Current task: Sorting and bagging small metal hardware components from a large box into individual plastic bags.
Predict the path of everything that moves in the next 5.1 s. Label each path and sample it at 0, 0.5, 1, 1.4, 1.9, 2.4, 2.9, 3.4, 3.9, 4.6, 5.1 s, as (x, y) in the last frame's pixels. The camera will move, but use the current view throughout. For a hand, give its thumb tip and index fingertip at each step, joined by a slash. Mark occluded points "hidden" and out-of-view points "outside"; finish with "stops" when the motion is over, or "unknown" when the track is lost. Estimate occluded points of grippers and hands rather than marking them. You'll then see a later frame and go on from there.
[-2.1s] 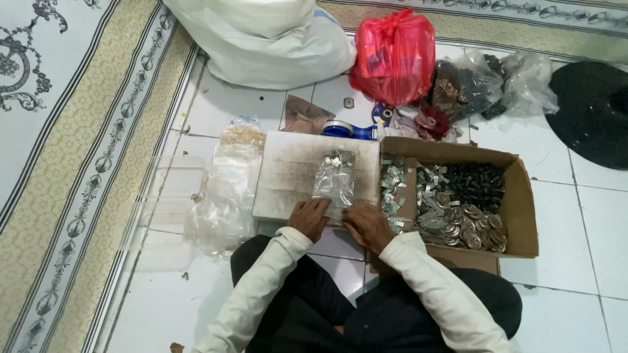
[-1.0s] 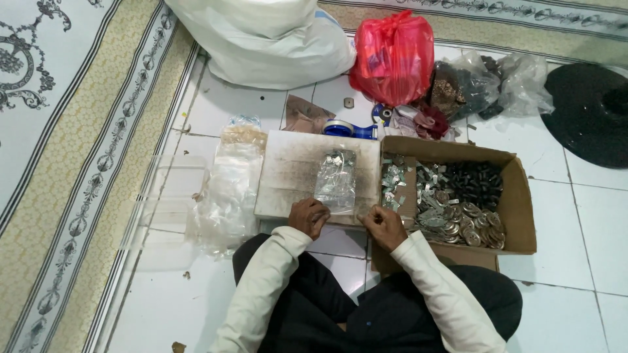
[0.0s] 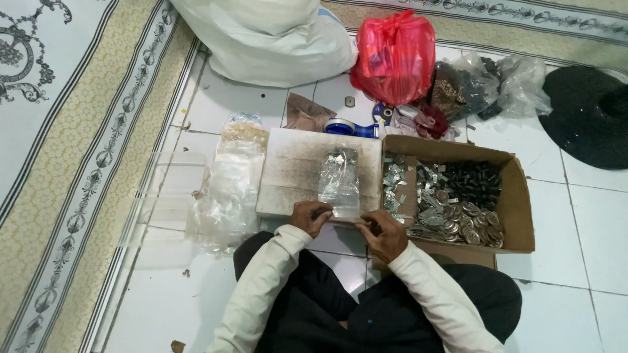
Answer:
left hand: (333, 213)/(333, 209) (328, 211)/(329, 204) (325, 218)/(328, 217) (329, 220)/(328, 218) (326, 208)/(327, 205) (327, 214)/(331, 208) (326, 200)/(327, 193) (329, 206)/(330, 203) (325, 193)/(327, 191) (328, 185)/(329, 179) (336, 191)/(336, 194)
right hand: (358, 225)/(361, 217) (350, 216)/(356, 190) (348, 217)/(344, 203) (351, 220)/(348, 201) (349, 209)/(357, 184) (351, 214)/(350, 190) (350, 203)/(358, 172) (347, 206)/(346, 183) (348, 192)/(355, 162) (351, 188)/(353, 158) (351, 183)/(365, 153)

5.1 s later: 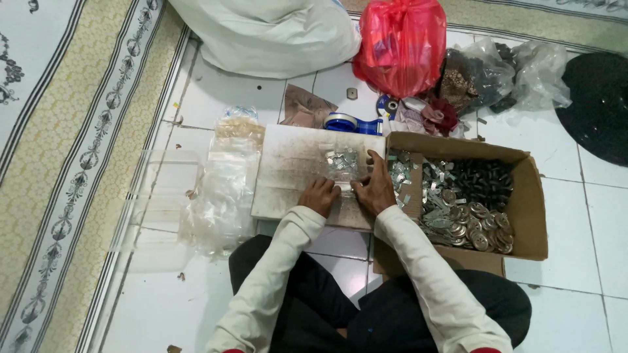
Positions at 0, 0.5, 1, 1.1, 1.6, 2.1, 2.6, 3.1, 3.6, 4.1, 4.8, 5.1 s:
right hand: (353, 183)/(368, 151) (383, 169)/(379, 163) (386, 200)/(387, 196) (384, 203)/(385, 200) (384, 220)/(391, 212) (364, 240)/(363, 245) (363, 237)/(360, 236) (390, 131)/(388, 125) (374, 126)/(373, 125) (383, 129)/(393, 133) (375, 129)/(388, 115) (376, 132)/(388, 117)

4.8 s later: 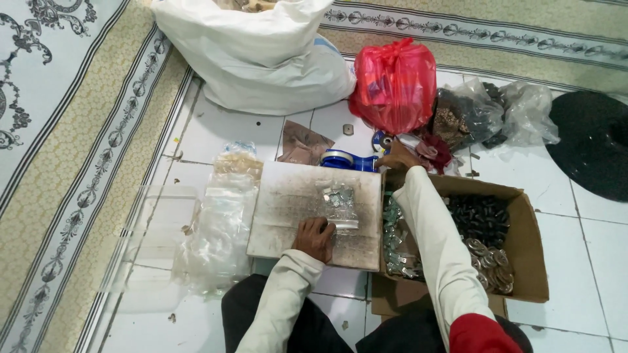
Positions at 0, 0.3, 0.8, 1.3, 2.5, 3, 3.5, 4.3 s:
clear plastic bag of metal parts: (341, 205) (340, 205) (340, 205) (340, 208) (328, 207) (328, 204) (338, 209) (338, 218)
right hand: (372, 165)/(384, 151) (373, 168)/(385, 152) (381, 169)/(388, 156) (350, 201)/(335, 178) (342, 222)/(334, 201) (342, 210)/(340, 196) (342, 216)/(357, 191) (350, 230)/(351, 237)

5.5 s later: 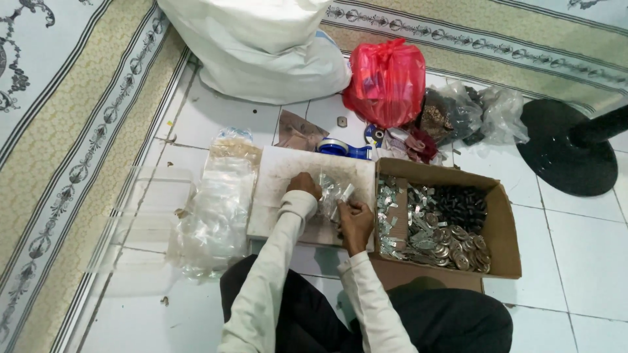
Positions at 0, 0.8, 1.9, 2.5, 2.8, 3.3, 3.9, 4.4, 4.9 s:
clear plastic bag of metal parts: (335, 195) (308, 197) (164, 197) (143, 194) stops
left hand: (314, 186)/(312, 192) (283, 188)/(279, 185) (123, 194)/(121, 190) (259, 191)/(256, 194) (323, 216)/(324, 213) (392, 207)/(391, 203) (385, 204)/(382, 210) (390, 201)/(390, 199) (399, 203)/(402, 199)
right hand: (336, 202)/(348, 205) (301, 191)/(315, 185) (158, 195)/(169, 183) (267, 207)/(268, 200) (376, 216)/(379, 213) (404, 201)/(408, 193) (405, 203)/(398, 193) (401, 203)/(396, 198) (411, 195)/(411, 193)

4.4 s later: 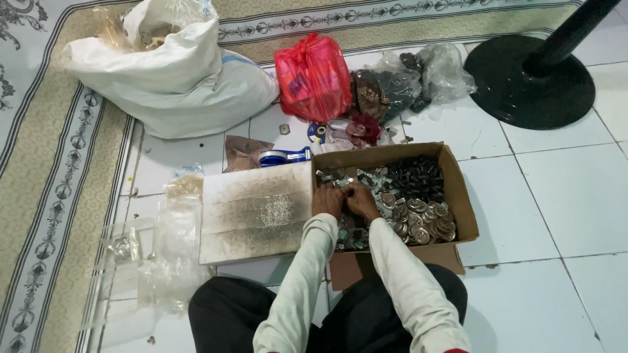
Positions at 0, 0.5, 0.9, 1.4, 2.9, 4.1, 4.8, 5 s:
small bunch of silver metal clips: hidden (345, 187) (343, 184) (340, 180) (337, 178) (280, 201) (226, 187) (227, 187)
left hand: (335, 195)/(336, 194) (341, 195)/(344, 191) (340, 188)/(342, 184) (337, 184)/(337, 177) (333, 181)/(332, 177) (270, 203)/(269, 202) (219, 190)/(218, 188) (219, 191)/(217, 188)
right hand: (346, 195)/(341, 191) (344, 186)/(347, 183) (344, 187)/(343, 177) (342, 184)/(343, 176) (337, 181)/(341, 175) (278, 203)/(285, 187) (217, 187)/(218, 182) (218, 186)/(220, 180)

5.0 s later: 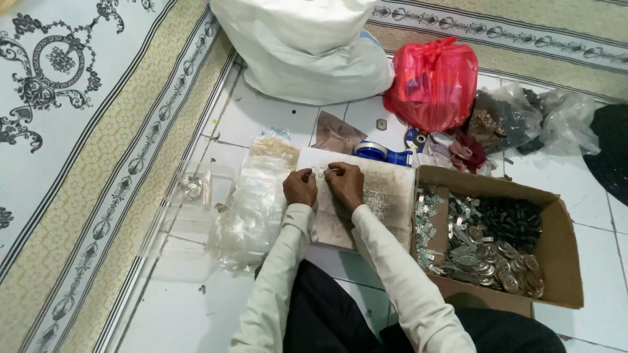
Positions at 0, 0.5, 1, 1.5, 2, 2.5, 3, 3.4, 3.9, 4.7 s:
left hand: (312, 174)/(310, 171) (317, 182)/(316, 176) (439, 227)/(443, 226) (434, 215)/(431, 220) (438, 220)/(440, 214) (448, 218)/(447, 208) stops
right hand: (327, 172)/(328, 165) (350, 175)/(351, 168) (447, 223)/(447, 214) (451, 222)/(444, 212) (440, 223)/(436, 220) (452, 221)/(451, 216) (461, 216)/(459, 211) stops

